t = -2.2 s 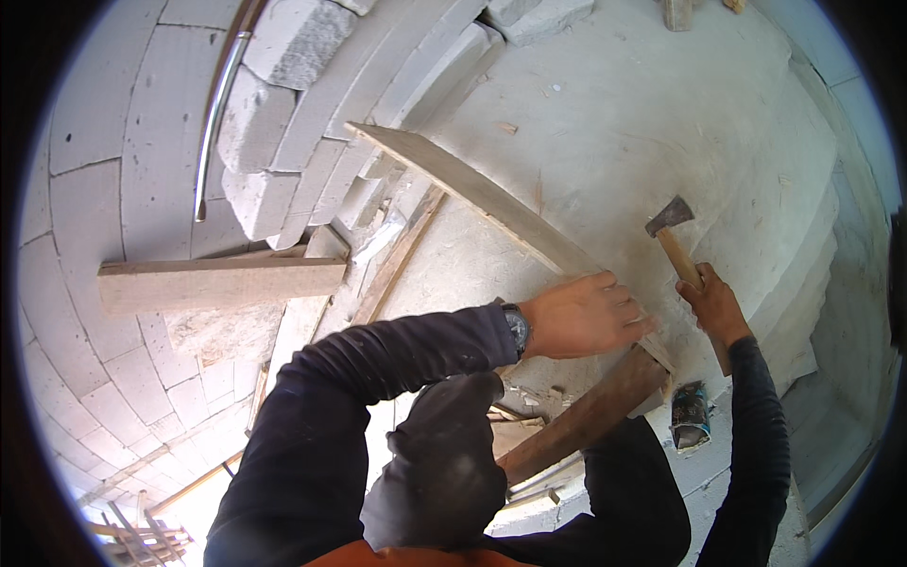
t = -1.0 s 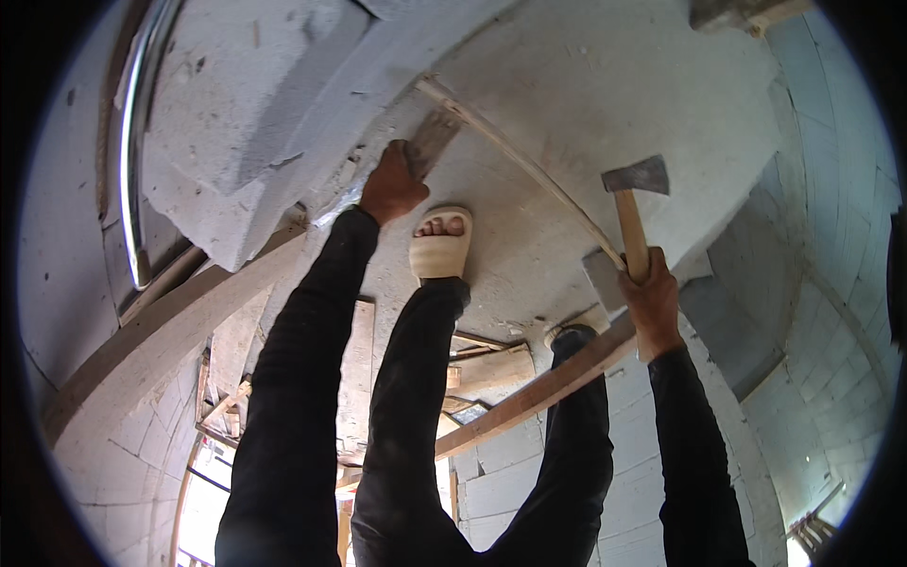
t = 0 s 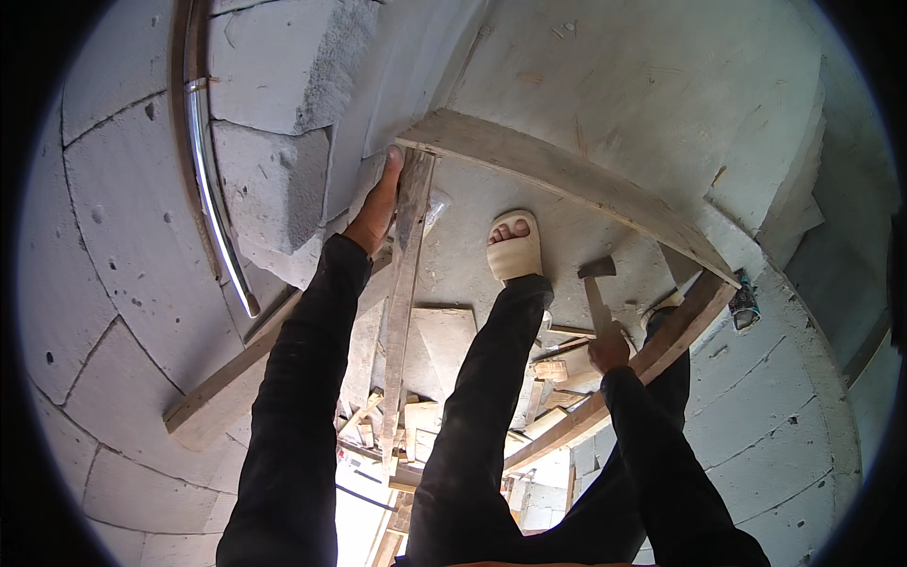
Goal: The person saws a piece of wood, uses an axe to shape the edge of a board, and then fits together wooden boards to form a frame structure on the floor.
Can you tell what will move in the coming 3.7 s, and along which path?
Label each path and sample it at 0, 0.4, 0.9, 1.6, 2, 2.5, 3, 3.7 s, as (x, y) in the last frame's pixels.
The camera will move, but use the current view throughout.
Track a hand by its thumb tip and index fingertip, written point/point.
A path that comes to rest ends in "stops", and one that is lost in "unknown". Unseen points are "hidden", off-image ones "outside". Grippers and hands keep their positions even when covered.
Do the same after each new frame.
wide plywood board: (574, 177) (581, 186) (608, 202) (628, 214) (632, 217) (630, 220) (623, 220) (623, 223)
weathered grey wooden beam: (401, 305) (424, 308) (430, 310) (469, 323) (453, 319) (444, 323) (437, 318) (428, 326)
reddish-brown wooden beam: (616, 390) (616, 390) (640, 383) (649, 386) (648, 383) (651, 382) (637, 387) (635, 394)
left hand: (390, 151)/(400, 146) (371, 132)/(417, 167) (385, 137)/(414, 169) (438, 145)/(459, 178) (423, 144)/(443, 178) (418, 152)/(436, 183) (417, 157)/(441, 181) (421, 163)/(442, 189)
right hand: (595, 343)/(605, 309) (598, 350)/(614, 327) (663, 322)/(705, 315) (725, 316)/(700, 309) (704, 299)/(697, 286) (714, 287)/(699, 276) (703, 297)/(704, 292) (709, 296)/(717, 294)

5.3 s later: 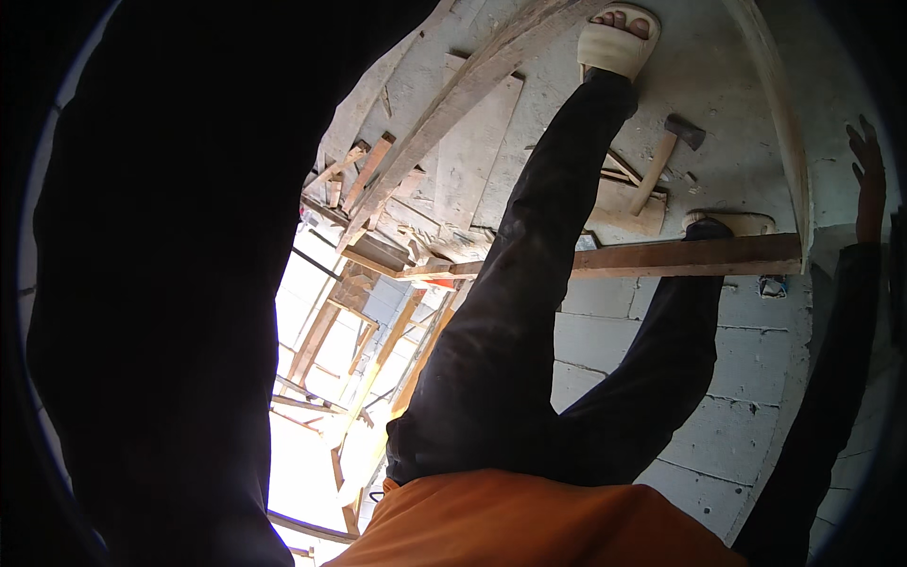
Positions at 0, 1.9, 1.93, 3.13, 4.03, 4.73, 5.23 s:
wide plywood board: (779, 113) (791, 141) (792, 141) (776, 122) (774, 117) (777, 115) (740, 40)
weathered grey wooden beam: (439, 113) (551, 79) (548, 78) (537, 59) (536, 56) (536, 56) (571, 44)
right hand: (859, 146)/(852, 140) (748, 53)/outside (740, 44)/outside (737, 32)/outside (736, 34)/outside (740, 36)/outside (744, 42)/outside

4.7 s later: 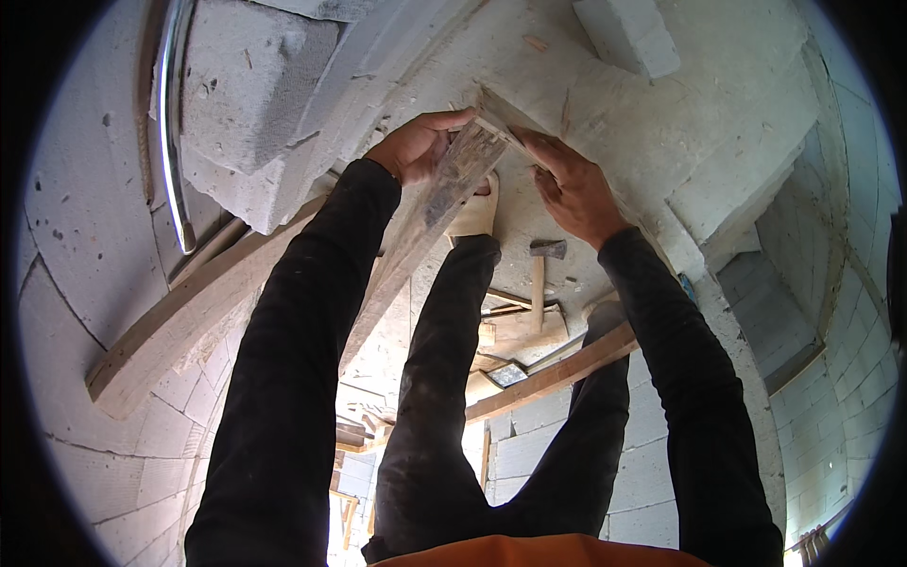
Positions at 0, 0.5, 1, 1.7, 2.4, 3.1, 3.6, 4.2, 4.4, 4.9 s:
wide plywood board: (607, 198) (549, 155) (539, 146) (564, 165) (604, 197) (603, 195) (599, 192) (594, 197) (587, 201) (612, 205)
weathered grey wooden beam: (408, 248) (424, 229) (429, 231) (438, 232) (410, 242) (411, 248) (430, 216) (424, 224) (423, 220) (437, 214)
left hand: (474, 110)/(485, 119) (482, 108)/(498, 123) (485, 109)/(501, 123) (496, 107)/(508, 128) (483, 97)/(491, 123) (464, 104)/(468, 120) (453, 93)/(480, 116) (482, 95)/(498, 110) (476, 96)/(500, 112) (457, 135)/(467, 92)
right hand: (541, 169)/(520, 132) (547, 170)/(526, 129) (551, 174)/(528, 131) (530, 159)/(536, 141) (519, 148)/(527, 135) (509, 156)/(512, 136) (515, 164)/(518, 129) (523, 152)/(520, 119) (520, 148)/(517, 120) (502, 148)/(501, 127)

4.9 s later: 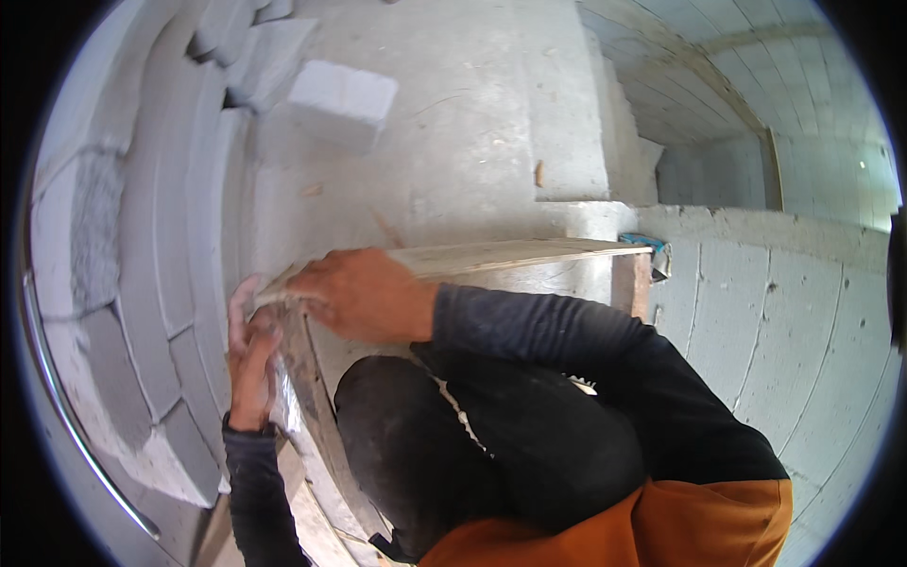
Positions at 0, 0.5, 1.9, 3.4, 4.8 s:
wide plywood board: (461, 259) (511, 264) (465, 274) (456, 265) (376, 283)
reddish-brown wooden beam: (632, 286) (632, 286) (632, 286) (643, 327) (560, 347)
left hand: (269, 329)/(262, 284) (254, 293)/(272, 287) (241, 294)/(256, 284) (290, 296)/(282, 282) (267, 292)/(289, 277)
right hand: (314, 308)/(300, 291) (328, 313)/(308, 278) (604, 283)/(605, 274) (660, 244)/(657, 239) (342, 219)/(326, 221)

